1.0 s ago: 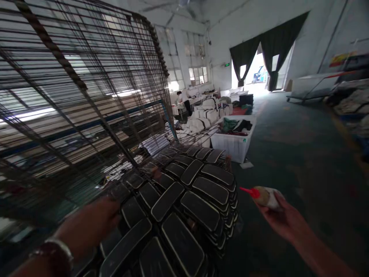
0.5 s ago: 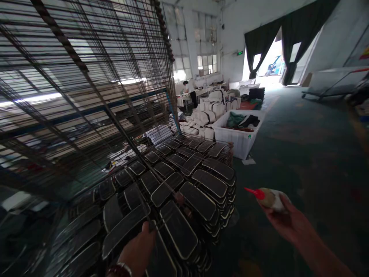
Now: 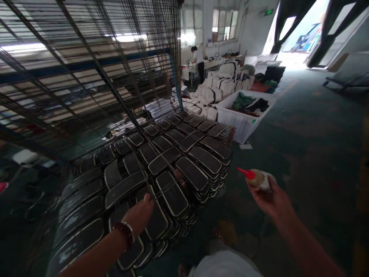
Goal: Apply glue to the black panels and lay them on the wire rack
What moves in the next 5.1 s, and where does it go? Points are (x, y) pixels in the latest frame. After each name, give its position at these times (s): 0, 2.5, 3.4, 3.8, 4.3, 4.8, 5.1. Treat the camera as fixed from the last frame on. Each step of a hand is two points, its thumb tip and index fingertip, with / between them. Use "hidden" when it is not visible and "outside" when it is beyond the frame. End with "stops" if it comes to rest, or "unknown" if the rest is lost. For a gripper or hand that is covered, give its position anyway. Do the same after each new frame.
white glue bottle with red nozzle: (258, 179) hidden (93, 229) (114, 202) (119, 199) stops
hinged wire rack shelf: (153, 158) (143, 174) stops

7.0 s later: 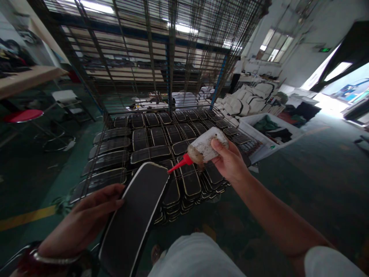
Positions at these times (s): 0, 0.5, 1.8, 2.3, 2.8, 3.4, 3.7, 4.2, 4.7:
white glue bottle with red nozzle: (205, 147) (197, 163) (193, 171) (184, 190) (180, 189) (175, 189) (166, 193) (190, 188) (184, 182)
black panel with white edging: (135, 218) (134, 222) (122, 194) (124, 190) (123, 196) (129, 176) (149, 171) (156, 179) (146, 172)
left hand: (131, 200)/(132, 192) (132, 203)/(128, 189) (104, 201)/(98, 193) (105, 199)/(97, 194) (106, 203)/(97, 196) (133, 188)/(127, 178) (152, 183)/(158, 179) (103, 217)/(97, 201) (148, 176)/(146, 165)
right hand: (211, 139)/(211, 139) (204, 158)/(203, 152) (200, 175)/(202, 154) (192, 194)/(194, 166) unknown

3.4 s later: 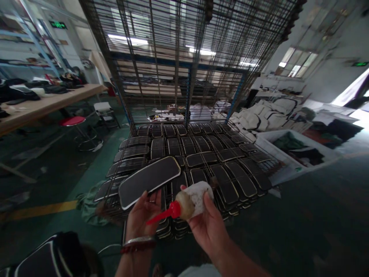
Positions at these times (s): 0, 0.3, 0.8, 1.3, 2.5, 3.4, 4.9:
white glue bottle with red nozzle: (193, 201) (184, 204) (208, 203) (204, 196) (214, 151) (212, 170) (199, 165)
black panel with white edging: (150, 182) (169, 180) (177, 189) (168, 181) (157, 204) (161, 204) (171, 205)
left hand: (152, 194)/(148, 184) (169, 191)/(174, 188) (126, 217)/(123, 202) (168, 184)/(167, 174) (153, 209)/(156, 195) (160, 201)/(160, 190) (162, 203)/(165, 190)
right hand: (206, 191)/(197, 192) (196, 195)/(189, 192) (219, 187)/(203, 188) (211, 185)/(199, 180) (219, 144)/(217, 136) (218, 168)/(217, 156) (201, 163)/(205, 155)

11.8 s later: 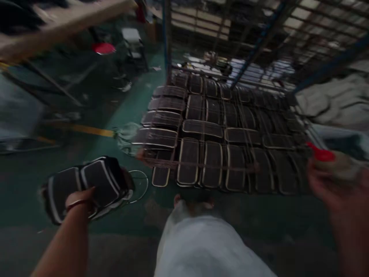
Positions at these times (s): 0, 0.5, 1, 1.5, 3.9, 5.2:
white glue bottle with red nozzle: (339, 165) (346, 168) (368, 150) outside outside outside
black panel with white edging: hidden hidden (228, 166) (309, 170) (283, 181) (277, 181)
right hand: (354, 169)/(336, 169) outside outside outside outside outside

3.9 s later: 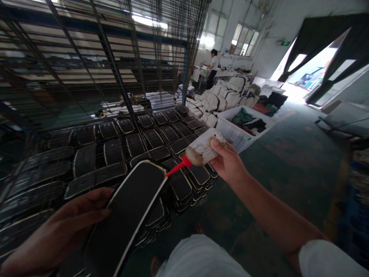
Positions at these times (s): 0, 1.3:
white glue bottle with red nozzle: (204, 148) (180, 193)
right hand: (210, 140)/(209, 142) (187, 195)/(184, 169)

